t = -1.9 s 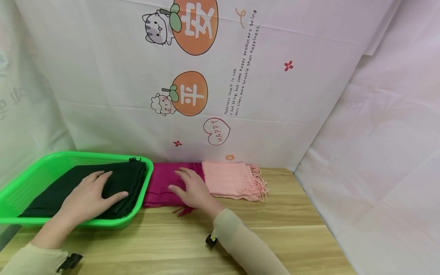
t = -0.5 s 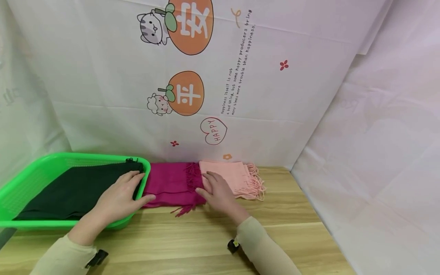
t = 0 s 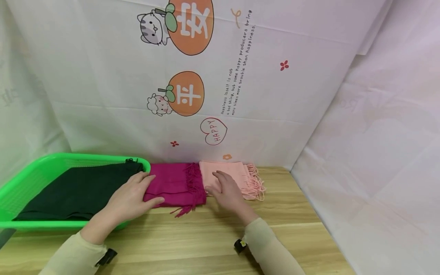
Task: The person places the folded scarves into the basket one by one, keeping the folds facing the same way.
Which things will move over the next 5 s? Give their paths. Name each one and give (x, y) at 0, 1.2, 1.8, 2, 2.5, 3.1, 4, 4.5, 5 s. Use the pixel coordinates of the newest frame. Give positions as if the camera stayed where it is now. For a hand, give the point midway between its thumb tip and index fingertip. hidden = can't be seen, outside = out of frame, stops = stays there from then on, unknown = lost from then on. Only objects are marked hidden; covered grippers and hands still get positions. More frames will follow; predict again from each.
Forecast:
left hand: (163, 188) (190, 188) (203, 186) (207, 186) (215, 187) (218, 190) (211, 189) (209, 196) (210, 198)
right hand: (213, 179) (238, 176) (245, 176) (247, 177) (249, 179) (250, 180) (247, 184) (249, 187) (251, 192)

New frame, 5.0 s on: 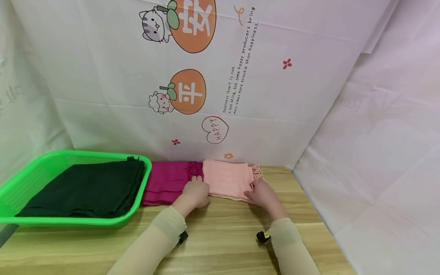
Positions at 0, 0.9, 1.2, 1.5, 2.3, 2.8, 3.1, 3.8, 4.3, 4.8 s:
light pink fringed scarf: (230, 180) (231, 181) (233, 183) (236, 186) (239, 194) (239, 194) (239, 195) (239, 202) (238, 206) (238, 206)
left hand: (211, 197) (215, 193) (215, 195) (216, 201) (221, 212) (222, 201) (218, 201) (216, 210) (215, 217) (217, 218)
right hand: (253, 192) (254, 189) (257, 193) (263, 199) (267, 206) (263, 186) (261, 186) (264, 199) (262, 197) (260, 189)

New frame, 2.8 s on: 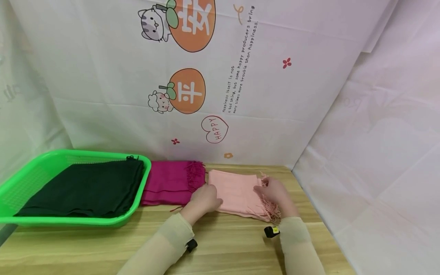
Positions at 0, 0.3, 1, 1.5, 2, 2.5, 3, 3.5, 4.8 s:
light pink fringed scarf: (239, 194) (238, 194) (239, 202) (238, 205) stops
left hand: (222, 201) (218, 201) (216, 210) (215, 216) (216, 218) (218, 217) (220, 218) (221, 220) (221, 215)
right hand: (263, 185) (261, 186) (264, 199) (261, 196) (259, 188) (257, 191) (254, 195) stops

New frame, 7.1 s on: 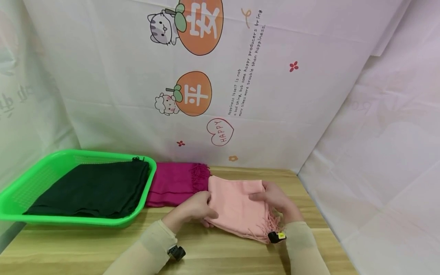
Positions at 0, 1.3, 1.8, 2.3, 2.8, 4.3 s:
light pink fringed scarf: (239, 206) (231, 207) (226, 207) (221, 208) (215, 208) (200, 204)
left hand: (221, 211) (211, 213) (204, 213) (198, 213) (193, 214) (174, 212)
right hand: (255, 191) (247, 192) (244, 192) (237, 194) (233, 193) (222, 189)

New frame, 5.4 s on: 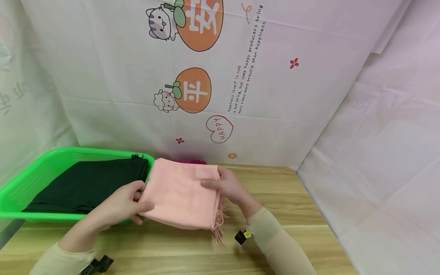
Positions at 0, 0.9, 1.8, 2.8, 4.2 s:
light pink fringed scarf: (183, 193) (166, 186) (148, 181) (127, 178) (104, 173)
left hand: (157, 202) (137, 194) (119, 188) (97, 184) (71, 177)
right hand: (206, 178) (190, 171) (174, 164) (154, 161) (137, 152)

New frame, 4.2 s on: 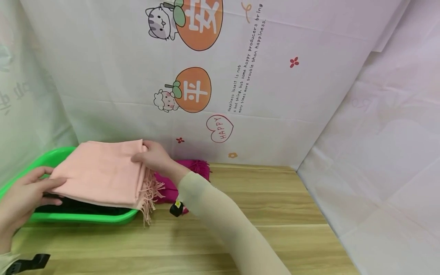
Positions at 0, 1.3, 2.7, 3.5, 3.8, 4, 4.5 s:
light pink fringed scarf: (104, 173) (91, 172) (86, 178) (86, 182) (87, 183) stops
left hand: (72, 177) (53, 176) (43, 182) stops
right hand: (138, 152) (130, 149) (126, 154) (130, 158) (131, 160) (129, 162) (130, 169)

